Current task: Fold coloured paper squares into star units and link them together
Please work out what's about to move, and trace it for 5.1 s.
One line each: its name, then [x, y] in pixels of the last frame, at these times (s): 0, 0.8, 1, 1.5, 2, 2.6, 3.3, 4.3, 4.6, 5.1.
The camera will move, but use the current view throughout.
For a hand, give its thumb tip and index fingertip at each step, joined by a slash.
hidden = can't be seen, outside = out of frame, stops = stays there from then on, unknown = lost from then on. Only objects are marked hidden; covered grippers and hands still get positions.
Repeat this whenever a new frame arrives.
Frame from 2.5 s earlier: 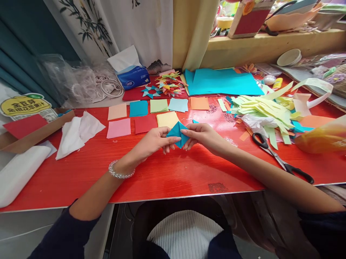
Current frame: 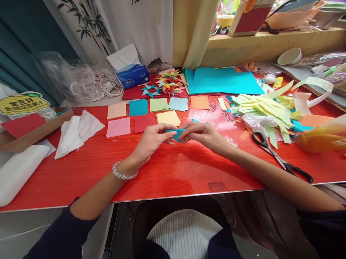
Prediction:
teal folded paper unit: [178, 134] [179, 137] [179, 138] [179, 131] [179, 131] [178, 131] [175, 137] [179, 149] [178, 148] [179, 137]
left hand: [179, 132]/[179, 129] [179, 134]/[180, 131] [180, 134]/[181, 132] [187, 141]/[182, 144] [185, 137]/[179, 146] [182, 131]/[178, 137] [177, 130]/[172, 142] [185, 136]/[179, 149] [183, 136]/[183, 143] [183, 134]/[178, 138]
right hand: [185, 135]/[179, 140] [178, 137]/[181, 142] [177, 137]/[181, 143] [181, 130]/[185, 139] [180, 131]/[183, 141] [182, 132]/[184, 142] [176, 139]/[181, 149] [172, 166]/[186, 171] [173, 155]/[185, 163] [172, 153]/[183, 155]

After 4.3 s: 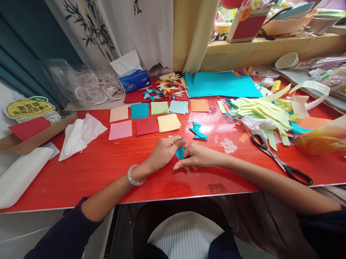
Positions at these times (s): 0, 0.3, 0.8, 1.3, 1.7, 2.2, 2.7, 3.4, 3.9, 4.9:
teal folded paper unit: [180, 151] [179, 150] [180, 140] [178, 140] [178, 132] [179, 130] [180, 131] [180, 131] [179, 132] [181, 134]
left hand: [185, 139]/[180, 151] [184, 139]/[184, 145] [183, 137]/[179, 140] [178, 132]/[172, 141] [175, 130]/[177, 131] [176, 132]/[178, 127] [176, 133]/[179, 124] [176, 132]/[178, 130] [180, 135]/[179, 135] [181, 138]/[179, 141]
right hand: [173, 168]/[187, 173] [174, 157]/[185, 165] [173, 155]/[183, 157] [179, 136]/[185, 147] [182, 129]/[178, 136] [183, 131]/[179, 131] [185, 128]/[185, 126] [185, 131]/[187, 133] [182, 133]/[183, 132] [181, 135]/[185, 131]

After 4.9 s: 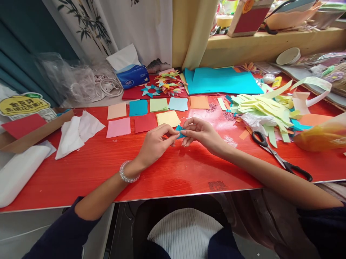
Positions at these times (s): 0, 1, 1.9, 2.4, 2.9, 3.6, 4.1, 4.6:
teal folded paper unit: [180, 132] [180, 132] [177, 133] [177, 134] [177, 139] [178, 142] [179, 136] [174, 130]
left hand: [180, 136]/[178, 138] [181, 136]/[178, 136] [181, 135]/[176, 139] [179, 131]/[171, 138] [182, 132]/[175, 137] [181, 134]/[179, 130] [180, 141]/[187, 131] [178, 130]/[179, 126]
right hand: [180, 132]/[184, 128] [180, 133]/[184, 140] [179, 131]/[181, 138] [175, 139]/[178, 143] [174, 142]/[179, 150] [175, 145]/[176, 151] [180, 137]/[174, 141] [179, 135]/[177, 139]

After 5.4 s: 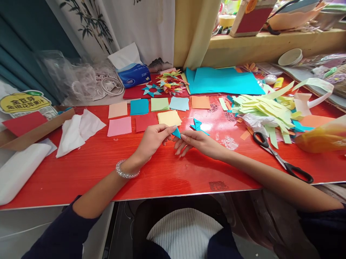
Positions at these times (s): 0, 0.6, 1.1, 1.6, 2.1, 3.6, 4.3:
teal folded paper unit: [176, 132] [177, 133] [179, 129] [176, 134] [179, 138] [180, 132] [208, 100]
left hand: [178, 127]/[174, 137] [179, 129]/[173, 139] [179, 127]/[173, 135] [181, 133]/[175, 139] [185, 139]/[180, 143] [181, 135]/[184, 133] [206, 132]/[194, 124]
right hand: [179, 136]/[178, 144] [179, 139]/[177, 147] [182, 133]/[183, 144] [181, 138]/[184, 148] [185, 141]/[186, 147] [185, 131]/[178, 142] [207, 102]/[211, 101]

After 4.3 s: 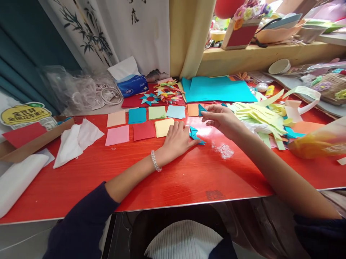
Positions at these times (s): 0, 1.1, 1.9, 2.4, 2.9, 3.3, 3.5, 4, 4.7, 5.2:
teal folded paper unit: [202, 110] [183, 132] [186, 134] [193, 127] [192, 130] [190, 134] [189, 134] [189, 135] [189, 133] [187, 130]
teal linked paper star units: [195, 135] [174, 146] [174, 147] [173, 144] [173, 144] [170, 143] [169, 142] stops
left hand: [202, 141]/[190, 132] [176, 140]/[173, 147] [175, 141]/[175, 146] [175, 142]/[176, 142] [174, 142]/[177, 140] [175, 142]/[177, 138] [173, 140]/[174, 136] [173, 140]/[175, 137] [173, 140]/[175, 136] [172, 138]/[174, 133]
right hand: [201, 112]/[205, 111] [185, 131]/[185, 130] [184, 134]/[188, 132] [192, 129]/[186, 127] [188, 136]/[187, 131] [186, 138]/[184, 138] [186, 138]/[183, 137] [185, 138]/[181, 138] [184, 137]/[180, 137] [189, 128]/[182, 127]

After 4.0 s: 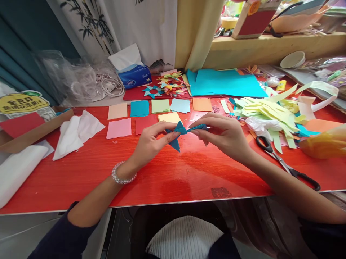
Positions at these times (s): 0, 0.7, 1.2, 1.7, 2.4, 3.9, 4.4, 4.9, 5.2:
teal folded paper unit: [198, 128] [197, 127] [195, 123] [201, 120] [199, 124] [197, 129] [196, 131] stops
right hand: [194, 131]/[189, 131] [192, 131]/[187, 131] [199, 121]/[189, 120] [196, 126]/[198, 123] [194, 130]/[191, 131] [194, 132]/[187, 128] [198, 133]/[186, 126] [194, 137]/[183, 130] [197, 134]/[185, 130]

